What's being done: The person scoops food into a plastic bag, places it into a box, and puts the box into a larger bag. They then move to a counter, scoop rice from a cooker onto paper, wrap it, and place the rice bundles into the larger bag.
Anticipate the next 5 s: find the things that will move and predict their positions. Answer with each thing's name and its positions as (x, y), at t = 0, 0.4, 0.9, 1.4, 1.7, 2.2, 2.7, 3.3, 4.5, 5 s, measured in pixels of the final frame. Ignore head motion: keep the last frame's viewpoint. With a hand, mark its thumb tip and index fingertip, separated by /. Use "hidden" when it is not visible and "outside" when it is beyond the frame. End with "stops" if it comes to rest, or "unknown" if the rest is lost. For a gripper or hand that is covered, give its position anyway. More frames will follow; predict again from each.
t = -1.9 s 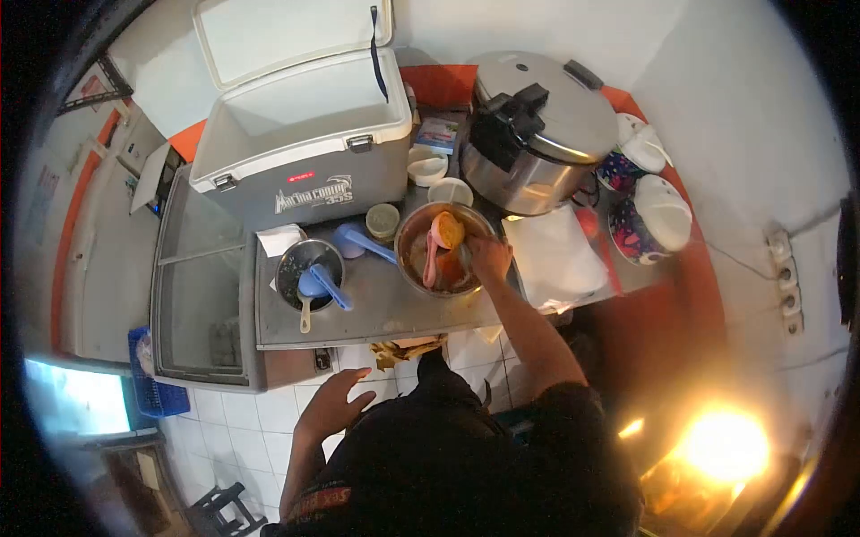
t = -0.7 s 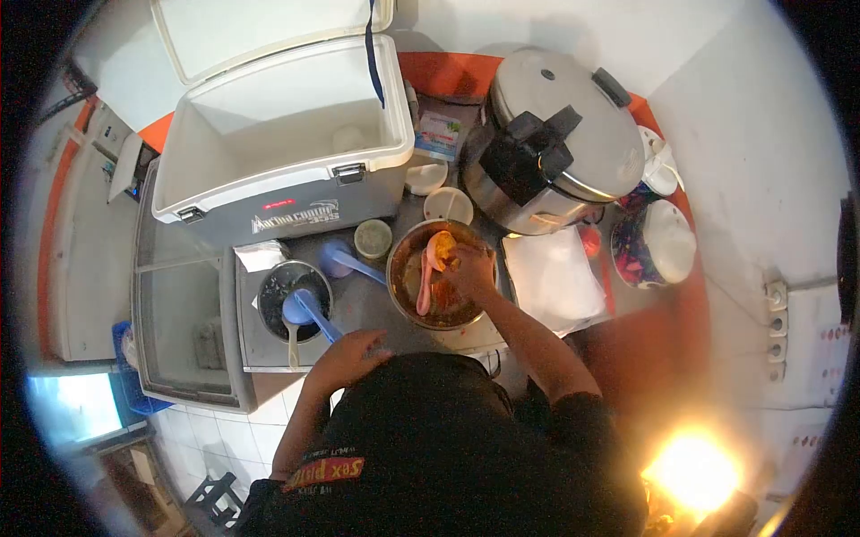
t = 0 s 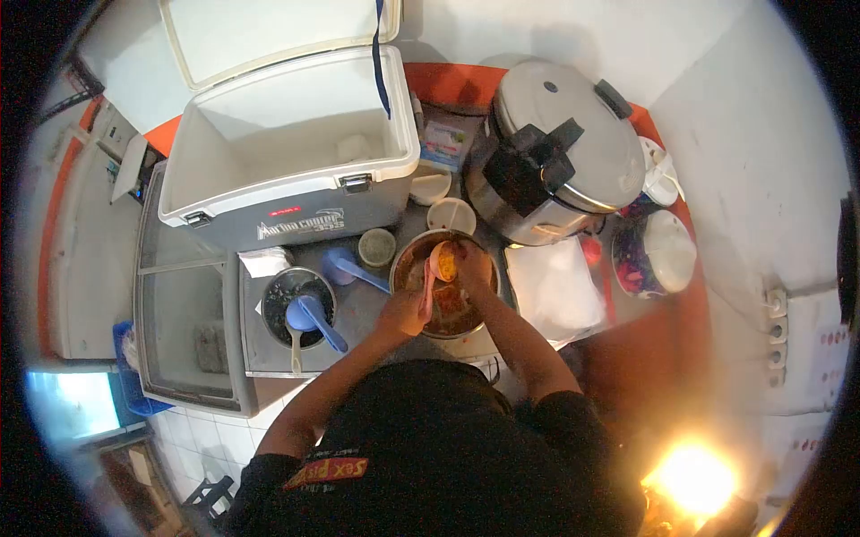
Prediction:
left hand: (431, 309)/(427, 294) (432, 305)/(425, 274) (431, 306)/(426, 268) (432, 306)/(426, 269) (432, 307)/(426, 268) (433, 299)/(433, 261) (430, 308)/(427, 269) (431, 304)/(430, 267) (438, 299)/(437, 269) (412, 340)/(410, 328)
right hand: (459, 249)/(464, 243) (454, 263)/(458, 247) (446, 269)/(450, 248) (447, 269)/(450, 252) (445, 271)/(446, 260) (446, 272)/(446, 262) (443, 271)/(445, 260) (448, 269)/(452, 266) (455, 270)/(453, 259) (471, 259)/(467, 251)

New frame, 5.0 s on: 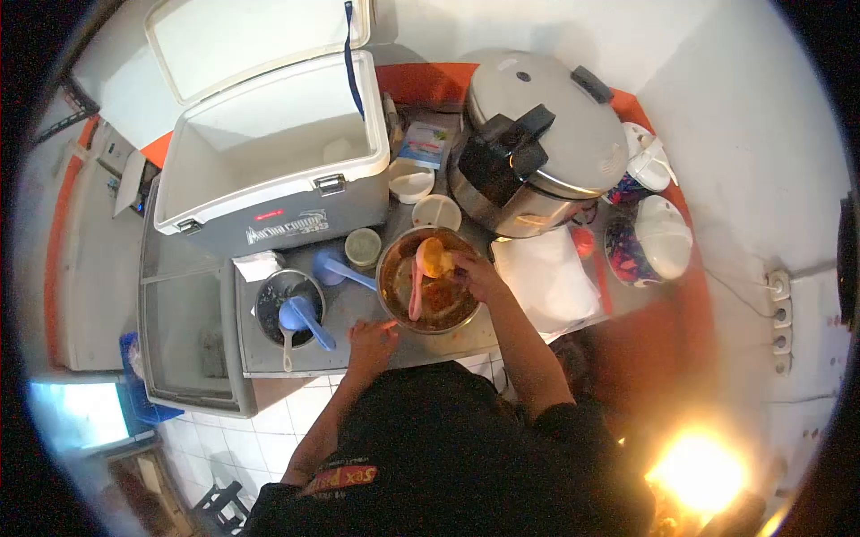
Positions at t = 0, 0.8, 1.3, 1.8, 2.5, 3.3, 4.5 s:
yellow piece of fried food: (442, 262) (531, 268) (705, 278) hidden hidden hidden hidden
left hand: (397, 335)/(394, 324) (446, 298)/(445, 291) (480, 292)/(477, 286) (468, 288)/(465, 283) (421, 307)/(418, 301) (454, 288)/(450, 287) (656, 344)/(655, 328)
right hand: (453, 253)/(450, 246) (548, 272)/(524, 249) (708, 279)/(674, 237) (766, 246)/(712, 193) (473, 266)/(465, 242) (542, 284)/(533, 273) (543, 297)/(537, 287)

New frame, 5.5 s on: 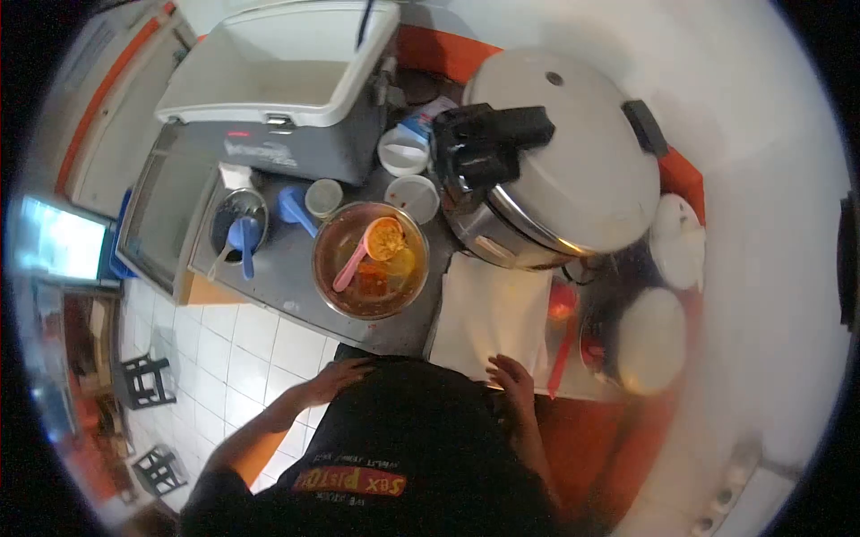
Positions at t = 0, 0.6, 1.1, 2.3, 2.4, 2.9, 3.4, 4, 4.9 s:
large steel bowl with sauce: (371, 260) (371, 260) (366, 265) (154, 254) (156, 250) (179, 247) (169, 236) (161, 205) (188, 137)
small dark pot with scoop and rice paddle: (239, 223) (239, 223) (239, 223) (235, 227) (240, 225) (219, 221) (179, 253) (166, 217) (193, 137)
left hand: (361, 378)/(372, 364) (324, 331)/(321, 315) (332, 297)/(328, 287) (145, 290)/(146, 287) (145, 283)/(147, 279) (169, 279)/(171, 273) (170, 275)/(173, 270) (158, 245)/(160, 240) (185, 158)/(190, 157)
right hand: (497, 365)/(496, 353) (493, 405)/(488, 408) (522, 391)/(517, 389) (257, 237)/(265, 234) (261, 236)/(268, 234) (244, 231)/(248, 235) (205, 251)/(215, 254) (238, 234)/(246, 234) (302, 307)/(312, 307)

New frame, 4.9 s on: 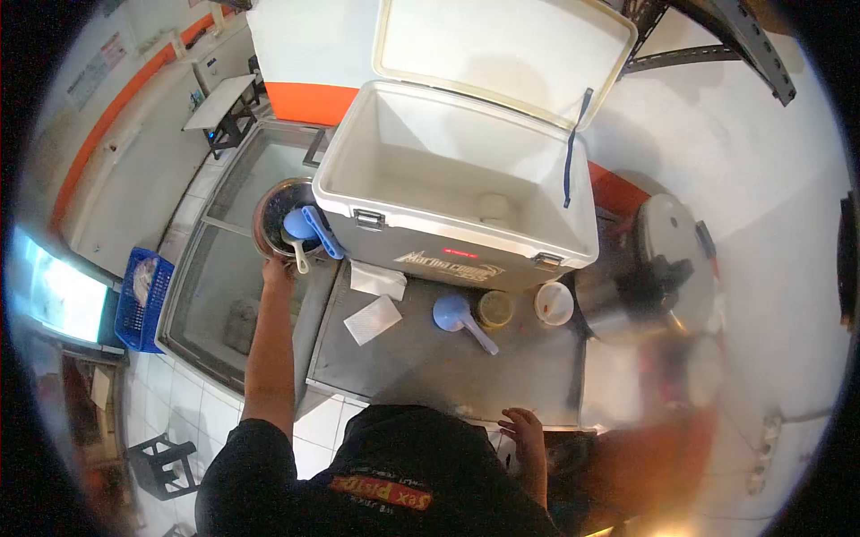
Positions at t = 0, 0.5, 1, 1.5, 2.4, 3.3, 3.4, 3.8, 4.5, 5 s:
small white paper packet: (372, 320) (384, 315) (370, 284) (378, 279) stops
small round greenish jar: (494, 310) (494, 310) (494, 310) (494, 310) (505, 308) outside outside outside hidden hidden
blue plastic rice scoop: (454, 315) (454, 315) (454, 315) (454, 315) (480, 383) (554, 531) (565, 523) (609, 490) (650, 396) (663, 379)
left hand: (278, 244)/(281, 242) (371, 319)/(361, 301) (377, 286)/(371, 278) (381, 289)/(362, 279) (519, 332)/(514, 295) outside outside (616, 424)/(620, 409) (557, 339)/(560, 327) (568, 323)/(566, 319)
right hand: (513, 410)/(511, 407) (507, 408)/(504, 405) (519, 419)/(517, 416) (511, 435)/(508, 431) (492, 405)/(495, 400) (558, 526)/(561, 520) (549, 525)/(552, 519) (592, 507)/(590, 505) (634, 415)/(632, 413) (648, 401)/(647, 400)

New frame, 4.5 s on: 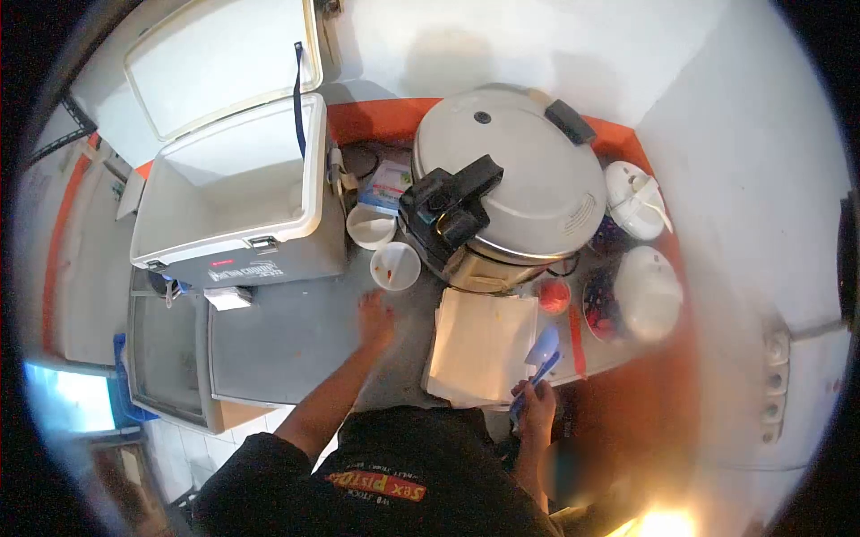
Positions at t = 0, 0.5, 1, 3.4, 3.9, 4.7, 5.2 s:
blue plastic rice scoop: (542, 354) (559, 327) (551, 345) (647, 236) (510, 138) (481, 154) (485, 168)
white plastic cup: (394, 266) (380, 260) (370, 224) hidden (371, 218) stops
large rice cooker lid: (508, 172) (508, 172) (508, 172) (621, 71) stops
left hand: (394, 307)/(390, 293) (383, 289)/(380, 285) (364, 241)/(358, 232) (651, 4)/outside (446, 168)/(424, 140) (424, 200)/(397, 188) (423, 199)/(394, 187)
right hand: (527, 381)/(529, 377) (549, 358)/(550, 356) (537, 376)/(539, 375) (643, 257)/(645, 237) (524, 153)/(530, 126) (496, 171)/(487, 141) (494, 172)/(493, 164)

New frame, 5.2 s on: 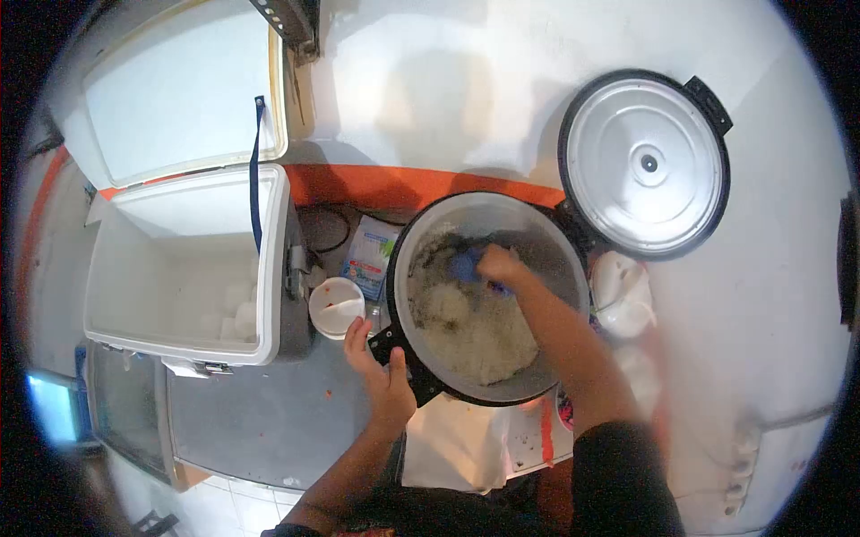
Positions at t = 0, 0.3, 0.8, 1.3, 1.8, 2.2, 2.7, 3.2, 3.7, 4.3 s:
blue plastic rice scoop: (469, 264) (485, 268) (488, 276) (457, 323) (457, 288) (449, 320) (450, 337) (529, 332) (453, 452) (511, 437)
scooped portion of white rice: hidden hidden hidden hidden hidden (442, 333) (434, 346) (506, 320) (451, 453) (460, 448)
left hand: (399, 343)/(365, 318) (398, 346)/(364, 321) (399, 345)/(360, 320) (401, 347)/(364, 322) (402, 345)/(362, 319) (400, 344)/(368, 321) (401, 344)/(365, 319) (401, 420)/(381, 399) (425, 463)/(435, 420) (436, 420)/(446, 399)
right hand: (479, 271)/(478, 258) (500, 277)/(504, 243) (494, 279)/(500, 283) (479, 310)/(461, 284) (483, 300)/(473, 282) (473, 333)/(470, 318) (480, 349)/(475, 334) (523, 366)/(519, 359) (470, 469)/(465, 449) (513, 461)/(530, 434)

